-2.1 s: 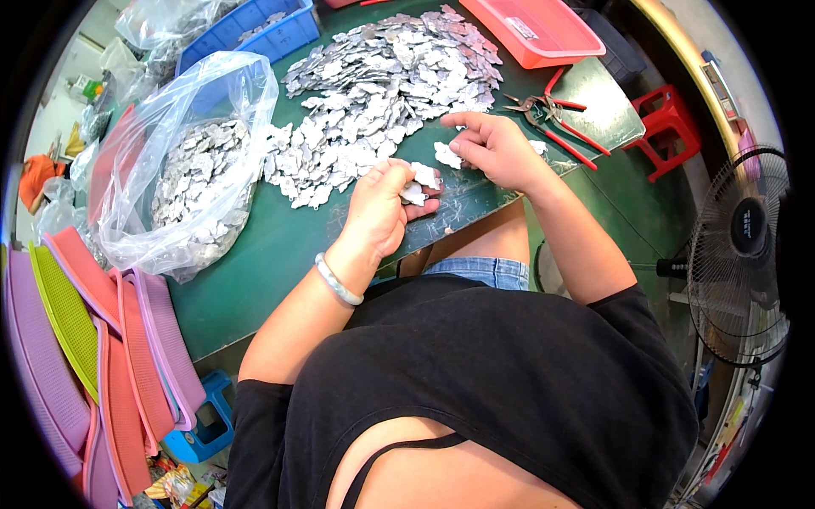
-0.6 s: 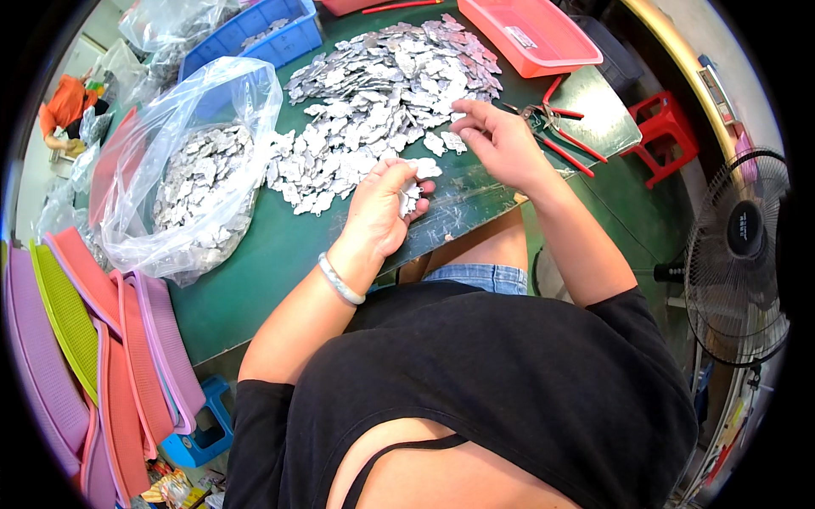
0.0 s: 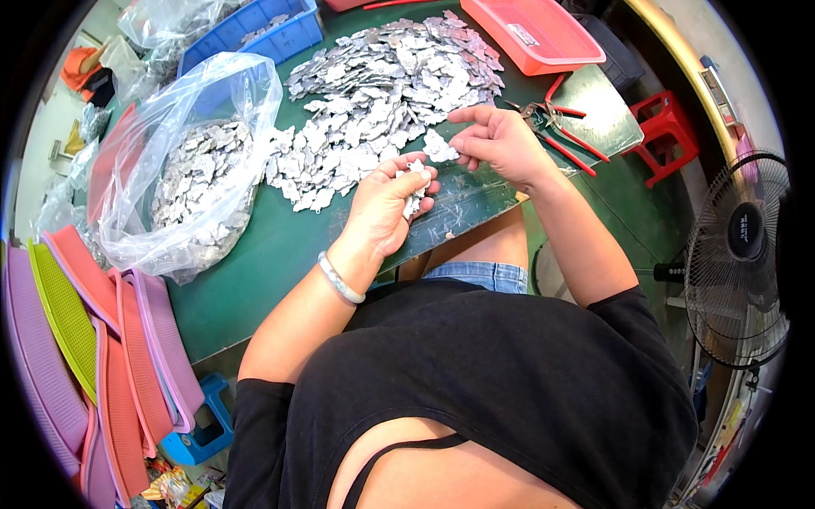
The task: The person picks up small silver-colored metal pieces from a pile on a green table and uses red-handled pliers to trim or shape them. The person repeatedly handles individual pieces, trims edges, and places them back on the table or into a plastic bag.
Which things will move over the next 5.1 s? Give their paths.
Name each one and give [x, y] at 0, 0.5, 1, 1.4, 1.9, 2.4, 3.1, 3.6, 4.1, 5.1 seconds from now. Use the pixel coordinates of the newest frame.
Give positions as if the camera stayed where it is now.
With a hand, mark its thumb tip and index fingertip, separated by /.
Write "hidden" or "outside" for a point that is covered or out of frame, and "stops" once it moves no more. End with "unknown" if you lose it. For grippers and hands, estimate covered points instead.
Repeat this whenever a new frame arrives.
handful of silver metal pieces: [415, 186] [420, 182] [421, 183] [420, 184] [421, 177] [415, 187] [155, 169] hidden hidden hidden
small silver metal piece: hidden hidden hidden hidden hidden [424, 171] [483, 182] [496, 192] [475, 190] hidden
left hand: [425, 172]/[421, 159] [429, 175]/[421, 159] [429, 178]/[420, 161] [429, 181]/[419, 158] [428, 180]/[417, 157] [420, 171]/[415, 166] [156, 142]/[157, 146] [486, 190]/[476, 177] [471, 175]/[469, 184] [548, 222]/[549, 224]
right hand: [456, 145]/[450, 123] [455, 160]/[435, 137] [466, 142]/[447, 115] [441, 142]/[430, 108] [439, 148]/[426, 125] [439, 180]/[424, 142] [496, 182]/[489, 151] [510, 196]/[506, 163] [520, 172]/[520, 149] [542, 195]/[542, 193]

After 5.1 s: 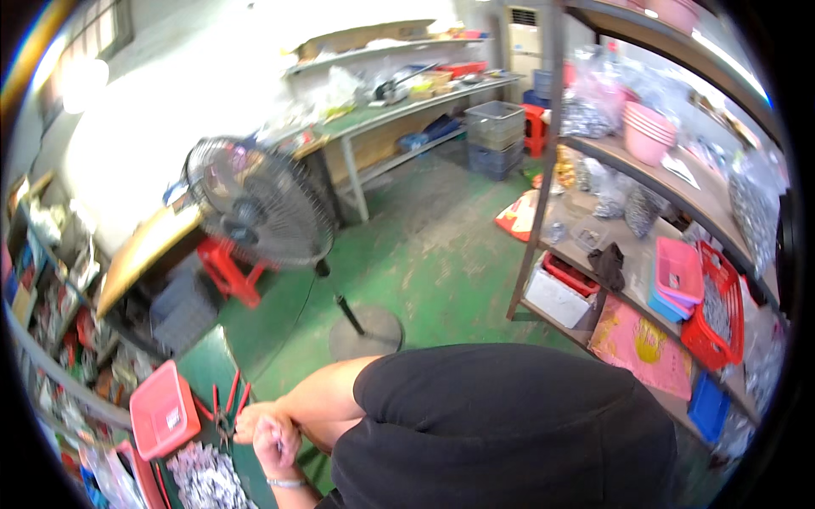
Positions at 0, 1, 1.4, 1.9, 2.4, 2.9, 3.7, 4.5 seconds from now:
small silver metal piece: hidden hidden hidden hidden [249, 507] outside [243, 504] [253, 486]
small silver metal piece: hidden hidden hidden [224, 452] [229, 488] [237, 466] [226, 389] [221, 394]
left hand: [274, 433]/[277, 430] [302, 425]/[302, 420] [309, 434]/[310, 433] [243, 458]/[241, 453] [228, 498]/[227, 492] outside/[227, 506] [248, 508]/[225, 504] [262, 501]/[250, 496]
right hand: [276, 417]/[274, 418] [287, 459]/[246, 449] [293, 461]/[245, 454] [225, 448]/[196, 436] [229, 482]/[205, 474] [234, 461]/[216, 456] [222, 382]/[207, 371] [243, 476]/[230, 476]

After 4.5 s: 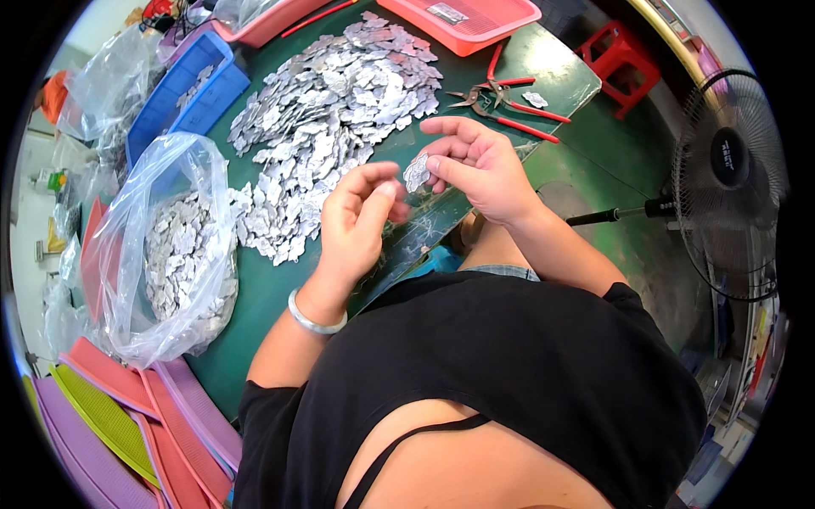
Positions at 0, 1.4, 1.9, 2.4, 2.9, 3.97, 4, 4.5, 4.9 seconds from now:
red-handled pliers: [494, 93] [494, 93] [494, 93] [489, 90] [475, 87] [427, 112] [427, 113] [442, 153] [423, 161]
small silver metal piece: [416, 173] [394, 176] [391, 175] [437, 148] [467, 182] [413, 180] [412, 181] [379, 165] [368, 164]
left hand: [392, 191]/[395, 168] [396, 189]/[392, 191] [386, 182]/[393, 188] [430, 159]/[424, 154] [447, 186]/[458, 191] [415, 185]/[418, 194] [417, 185]/[418, 193] [383, 170]/[385, 175] [373, 172]/[372, 165]
right hand: [433, 161]/[420, 132] [503, 120]/[493, 83] [538, 113]/[531, 108] [567, 142]/[558, 128] [482, 120]/[474, 155] [420, 176]/[423, 184] [420, 177]/[423, 184] [445, 213]/[463, 182] [447, 217]/[464, 191]

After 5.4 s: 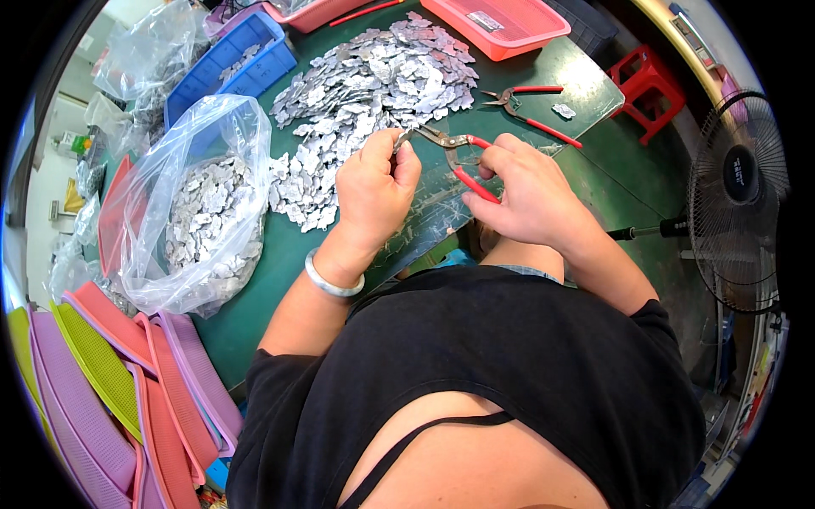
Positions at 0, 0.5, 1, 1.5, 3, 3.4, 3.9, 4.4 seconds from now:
red-handled pliers: [455, 148] [452, 151] [458, 154] [455, 156] [447, 158] [464, 168] [471, 147] [460, 149]
small silver metal piece: [402, 139] [410, 135] [415, 143] [411, 152] [418, 154] [421, 154] [417, 151] [423, 154]
left hand: [406, 148]/[404, 140] [417, 147]/[410, 126] [408, 141]/[419, 164] [406, 146]/[416, 174] [408, 145]/[426, 164] [414, 147]/[430, 170] stops
right hand: [475, 198]/[493, 180] [461, 194]/[483, 191] [468, 195]/[486, 183] [466, 194]/[482, 178] [455, 194]/[472, 183] [473, 206]/[481, 201] [471, 180]/[488, 161] [469, 181]/[484, 162]

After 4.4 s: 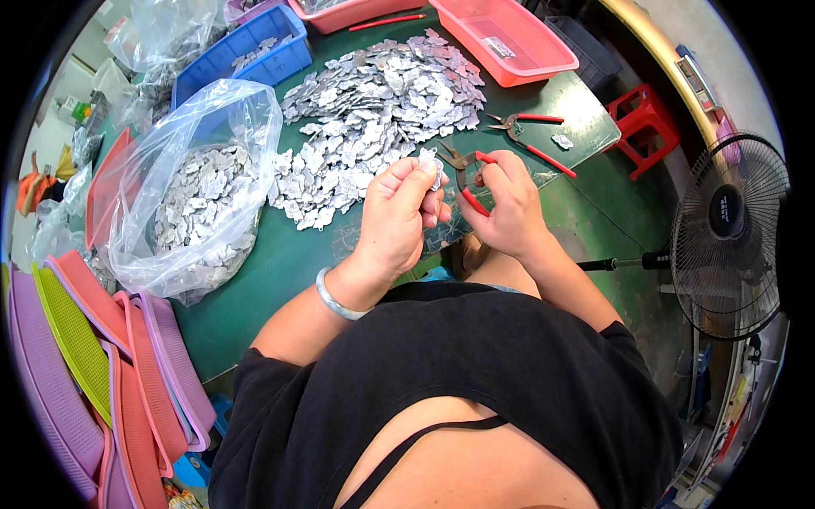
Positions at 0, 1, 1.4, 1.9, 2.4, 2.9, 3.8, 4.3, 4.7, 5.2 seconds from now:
red-handled pliers: [463, 167] [459, 157] [448, 171] [445, 183] [445, 167] [449, 164] [449, 177] [453, 169] [450, 170] [444, 181]
small silver metal piece: [432, 167] [414, 175] [414, 173] [418, 170] [413, 168] [415, 168] [392, 160] [393, 160] [395, 160] [408, 157]
left hand: [426, 163]/[441, 181] [405, 161]/[410, 192] [407, 164]/[417, 188] [407, 159]/[415, 182] [405, 157]/[416, 178] [406, 158]/[418, 178] [398, 161]/[410, 168] [400, 159]/[414, 173] [406, 165]/[403, 180] [410, 165]/[402, 167]
right hand: [468, 198]/[485, 181] [478, 173]/[488, 163] [455, 200]/[470, 188] [449, 215]/[460, 198] [455, 202]/[470, 195] [459, 191]/[472, 186] [456, 216]/[475, 205] [473, 203]/[490, 170] [476, 200]/[485, 161] [454, 209]/[455, 178]

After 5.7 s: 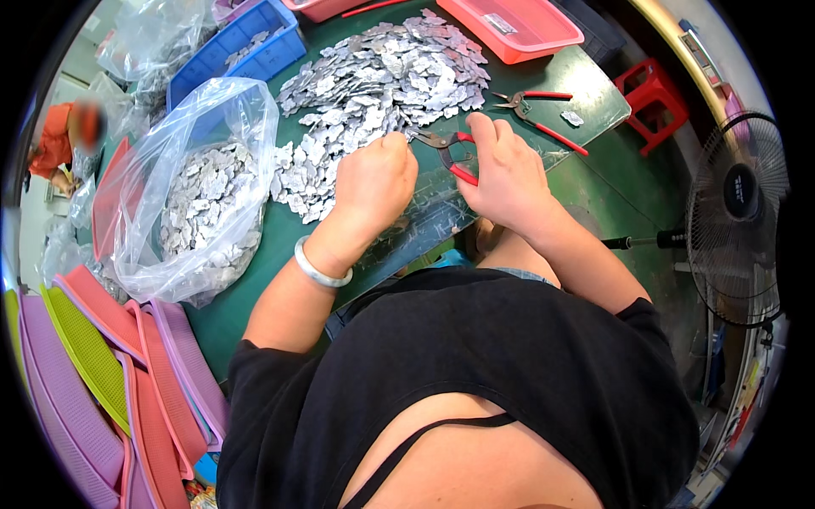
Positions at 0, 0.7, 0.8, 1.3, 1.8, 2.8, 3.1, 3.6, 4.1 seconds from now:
red-handled pliers: [448, 148] [438, 148] [431, 142] [433, 130] [455, 136] [449, 138] [495, 112] [540, 113] [607, 81]
small silver metal piece: hidden hidden hidden hidden [390, 118] [403, 124] [404, 134] [393, 124] [422, 133]
left hand: [406, 151]/[398, 155] [401, 139]/[389, 146] [399, 139]/[388, 146] [393, 129]/[381, 137] [397, 120]/[408, 131] [408, 132]/[416, 139] [406, 135]/[404, 147] [402, 131]/[418, 129] [416, 133]/[425, 122]
right hand: [466, 174]/[475, 128] [431, 186]/[441, 143] [440, 178]/[448, 130] [440, 172]/[452, 119] [456, 184]/[467, 130] [454, 188]/[463, 133] [474, 142]/[471, 132] [524, 132]/[540, 97] [590, 84]/[609, 68]

